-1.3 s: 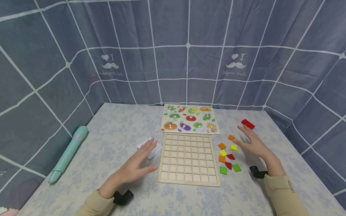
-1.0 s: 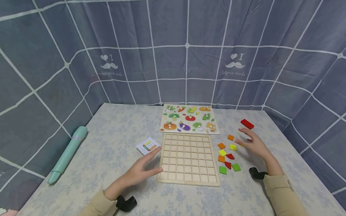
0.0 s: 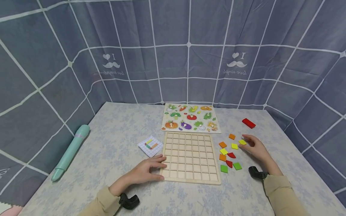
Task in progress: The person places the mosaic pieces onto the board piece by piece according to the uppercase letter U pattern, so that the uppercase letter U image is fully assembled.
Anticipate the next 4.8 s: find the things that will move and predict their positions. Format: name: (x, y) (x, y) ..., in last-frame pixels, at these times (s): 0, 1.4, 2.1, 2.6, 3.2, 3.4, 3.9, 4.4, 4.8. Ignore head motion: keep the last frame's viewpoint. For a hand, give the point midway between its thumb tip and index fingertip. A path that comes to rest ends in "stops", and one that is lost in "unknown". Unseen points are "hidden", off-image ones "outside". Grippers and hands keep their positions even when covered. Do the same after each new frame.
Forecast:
yellow square tile: (242, 142) (242, 143) (222, 126) (186, 130) (176, 139) stops
right hand: (239, 140) (240, 141) (219, 126) (187, 128) (175, 135) (175, 136) (174, 138) (185, 130) (208, 126)

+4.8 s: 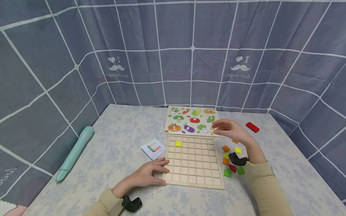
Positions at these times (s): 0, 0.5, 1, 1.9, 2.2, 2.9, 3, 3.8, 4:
right hand: (211, 129) (228, 135) (230, 140) (236, 144) (236, 146) (237, 147) (237, 147) (236, 151) (236, 151)

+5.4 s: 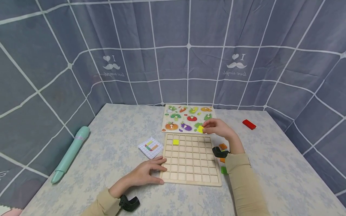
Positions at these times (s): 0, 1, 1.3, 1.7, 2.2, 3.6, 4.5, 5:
yellow square tile: (201, 130) (175, 146) stops
right hand: (201, 129) (175, 144) (175, 145) (178, 142) (201, 135) (222, 150) stops

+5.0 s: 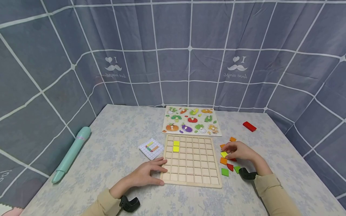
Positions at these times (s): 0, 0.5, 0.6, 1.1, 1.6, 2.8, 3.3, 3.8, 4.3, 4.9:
yellow square tile: (224, 154) (224, 154) (224, 154) (221, 149) (196, 142) (175, 153) stops
right hand: (222, 154) (222, 155) (222, 155) (218, 150) (194, 143) (172, 154) (172, 155) (175, 153) (193, 144) (219, 142)

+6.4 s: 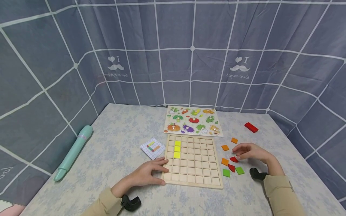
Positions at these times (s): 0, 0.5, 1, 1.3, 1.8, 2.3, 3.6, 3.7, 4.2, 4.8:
red quarter-circle tile: (234, 160) (233, 159) (234, 159) (234, 159) (234, 157) (234, 148) (182, 152) (180, 155) (177, 161) (177, 162)
right hand: (234, 155) (234, 158) (234, 159) (234, 159) (233, 157) (231, 148) (179, 151) (177, 154) (174, 159) (174, 161)

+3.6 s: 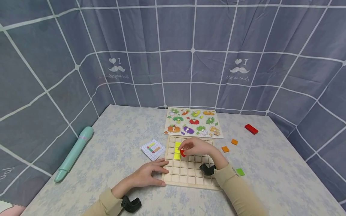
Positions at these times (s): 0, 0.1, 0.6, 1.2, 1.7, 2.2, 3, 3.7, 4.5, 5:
red quarter-circle tile: (183, 153) (180, 155) (177, 162) stops
right hand: (180, 152) (177, 155) (175, 160) (174, 162) (176, 162) (182, 154) (218, 145) (233, 157) (236, 165) (237, 167)

